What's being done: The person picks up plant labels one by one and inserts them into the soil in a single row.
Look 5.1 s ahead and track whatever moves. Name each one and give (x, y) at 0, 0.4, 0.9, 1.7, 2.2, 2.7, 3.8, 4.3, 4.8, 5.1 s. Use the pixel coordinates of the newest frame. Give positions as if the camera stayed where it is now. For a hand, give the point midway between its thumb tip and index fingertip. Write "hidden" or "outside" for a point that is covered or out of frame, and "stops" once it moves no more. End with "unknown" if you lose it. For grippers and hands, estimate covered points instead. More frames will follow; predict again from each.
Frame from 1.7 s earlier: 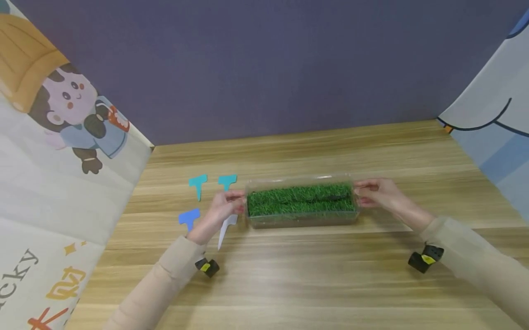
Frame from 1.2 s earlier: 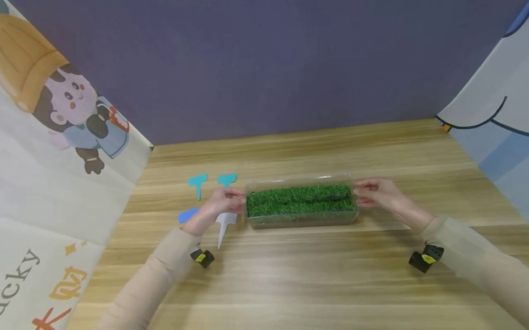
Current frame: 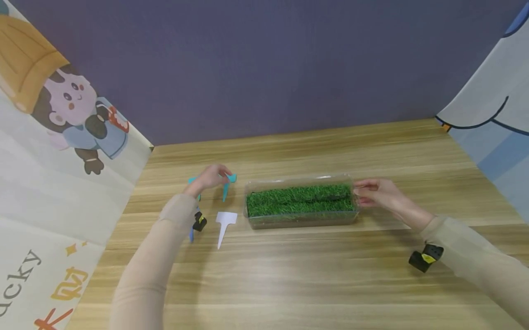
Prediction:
teal T-shaped plant label: (227, 182) (227, 181) (228, 181) (228, 182) (230, 178) (228, 180) (235, 163) (237, 155) (251, 153) (272, 144)
left hand: (231, 179) (231, 176) (233, 178) (231, 181) (232, 172) (226, 174) (235, 156) (238, 147) (253, 145) (274, 136)
right hand: (359, 189) (360, 189) (360, 189) (359, 189) (361, 179) (361, 186) (360, 189) (359, 190) (360, 191) (362, 174)

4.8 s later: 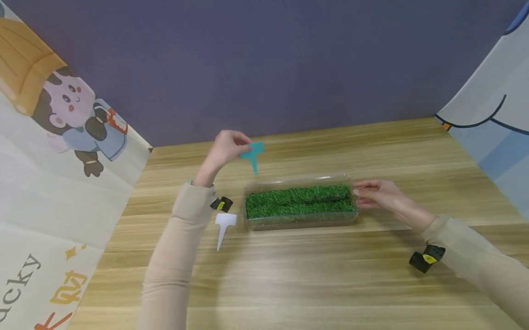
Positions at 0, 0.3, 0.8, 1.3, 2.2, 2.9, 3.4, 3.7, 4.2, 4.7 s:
teal T-shaped plant label: (252, 153) (272, 145) (298, 132) (320, 144) (337, 170) (342, 173) stops
left hand: (254, 145) (275, 136) (303, 124) (324, 137) (340, 166) (346, 169) stops
right hand: (359, 189) (361, 173) (361, 151) (362, 158) (361, 173) stops

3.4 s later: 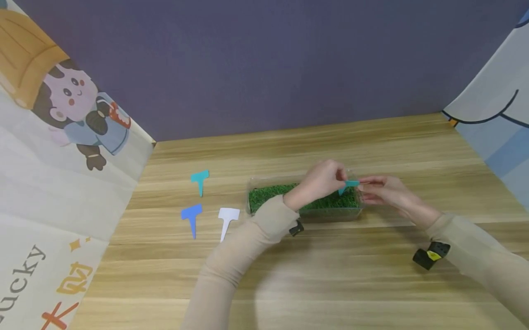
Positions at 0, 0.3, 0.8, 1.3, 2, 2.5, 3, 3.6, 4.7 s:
left hand: (350, 185) (350, 184) (349, 183) (348, 183) (348, 184) (345, 186) (333, 187) (310, 194) (266, 194)

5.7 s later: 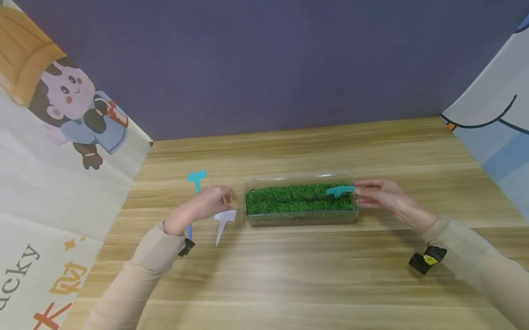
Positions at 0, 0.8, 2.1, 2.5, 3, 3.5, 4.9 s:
white T-shaped plant label: (224, 218) (224, 218) (225, 217) (224, 216) (222, 214) (221, 211) (223, 195)
left hand: (234, 205) (230, 214) (230, 217) (228, 217) (226, 211) (224, 206) (224, 191)

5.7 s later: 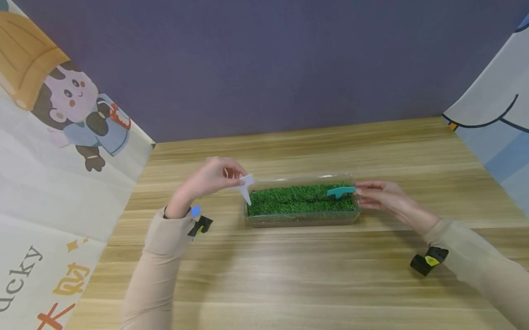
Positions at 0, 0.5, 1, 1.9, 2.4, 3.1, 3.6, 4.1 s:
white T-shaped plant label: (244, 185) (264, 183) (282, 182) (307, 184) (310, 187) (311, 188) (311, 190) (312, 193)
left hand: (247, 180) (269, 177) (289, 177) (315, 180) (319, 184) (320, 186) (318, 188) (320, 192)

